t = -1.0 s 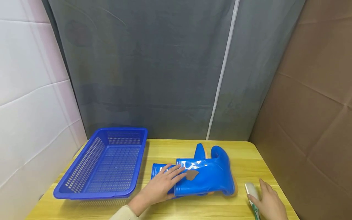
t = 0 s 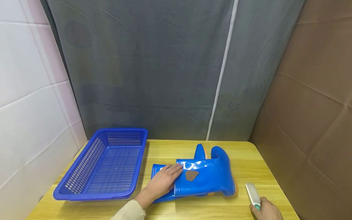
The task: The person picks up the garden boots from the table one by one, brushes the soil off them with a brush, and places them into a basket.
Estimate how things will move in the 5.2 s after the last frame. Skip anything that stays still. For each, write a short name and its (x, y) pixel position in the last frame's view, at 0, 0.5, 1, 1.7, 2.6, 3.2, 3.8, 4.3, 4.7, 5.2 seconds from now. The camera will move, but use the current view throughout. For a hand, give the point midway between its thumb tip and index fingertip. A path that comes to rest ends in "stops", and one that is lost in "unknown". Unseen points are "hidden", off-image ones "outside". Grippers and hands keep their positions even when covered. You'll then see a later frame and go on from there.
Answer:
blue rubber garden boot: (205, 176) (205, 176) (206, 176) (211, 179) (208, 180) (217, 178) (219, 181) stops
white scrub brush with green handle: (255, 198) (255, 198) (258, 186) (241, 171) (225, 174) (231, 170) (233, 173) (229, 172) (227, 174) (228, 176)
left hand: (173, 174) (174, 171) (175, 170) (179, 176) (178, 178) (194, 181) (198, 189) (200, 191) (199, 188) (197, 188)
right hand: (247, 202) (247, 201) (248, 187) (234, 174) (218, 173) (221, 169) (224, 172) (220, 172) (220, 173) (222, 176)

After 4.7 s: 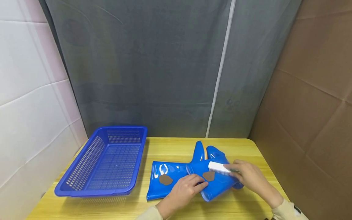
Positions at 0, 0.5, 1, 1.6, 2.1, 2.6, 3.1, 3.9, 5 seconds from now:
white scrub brush with green handle: (224, 169) (225, 171) (225, 172) (226, 170) (226, 169) (227, 169) (226, 172) (219, 165) (225, 183)
left hand: (198, 185) (196, 185) (192, 184) (190, 176) (189, 173) (190, 173) (187, 172) (189, 172) (190, 175)
right hand: (219, 170) (220, 172) (221, 173) (222, 172) (222, 172) (223, 171) (223, 173) (216, 164) (223, 181)

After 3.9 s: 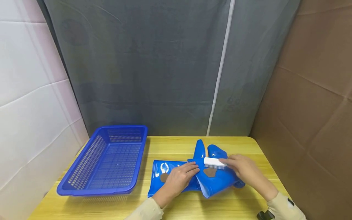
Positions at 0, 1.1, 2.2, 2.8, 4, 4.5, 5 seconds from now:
white scrub brush with green handle: (220, 163) (226, 181) (220, 172) (222, 166) (220, 174) (221, 180) (219, 168)
right hand: (217, 163) (224, 179) (214, 170) (216, 165) (214, 172) (216, 178) (214, 167)

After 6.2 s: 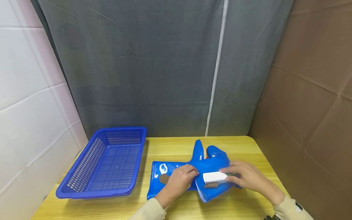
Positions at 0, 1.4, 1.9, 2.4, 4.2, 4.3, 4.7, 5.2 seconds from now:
white scrub brush with green handle: (219, 177) (219, 175) (219, 179) (220, 182) (226, 194) (226, 195) (227, 173) (226, 164)
right hand: (214, 175) (213, 173) (214, 177) (215, 181) (220, 192) (220, 193) (222, 172) (221, 163)

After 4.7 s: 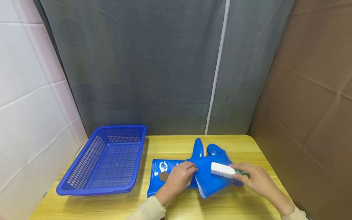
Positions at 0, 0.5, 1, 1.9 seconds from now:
white scrub brush with green handle: (227, 171) (226, 162) (231, 160) hidden
left hand: (189, 170) (190, 170) (194, 159) unknown
right hand: (222, 171) (221, 161) (226, 160) unknown

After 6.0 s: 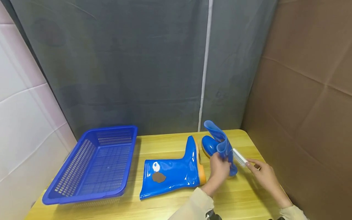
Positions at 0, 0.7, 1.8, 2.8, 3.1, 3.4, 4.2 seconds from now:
blue rubber garden boot: (220, 148) (234, 149) (231, 151) (230, 151) (227, 152) (225, 153) (224, 163)
white scrub brush with green handle: (243, 160) (258, 153) (249, 163) (244, 168) (242, 165) (242, 161) (235, 164)
left hand: (219, 157) (207, 151) (209, 148) (225, 157) (222, 156) (218, 154) (213, 158)
right hand: (237, 160) (251, 154) (241, 162) (235, 166) (236, 163) (236, 162) (232, 165)

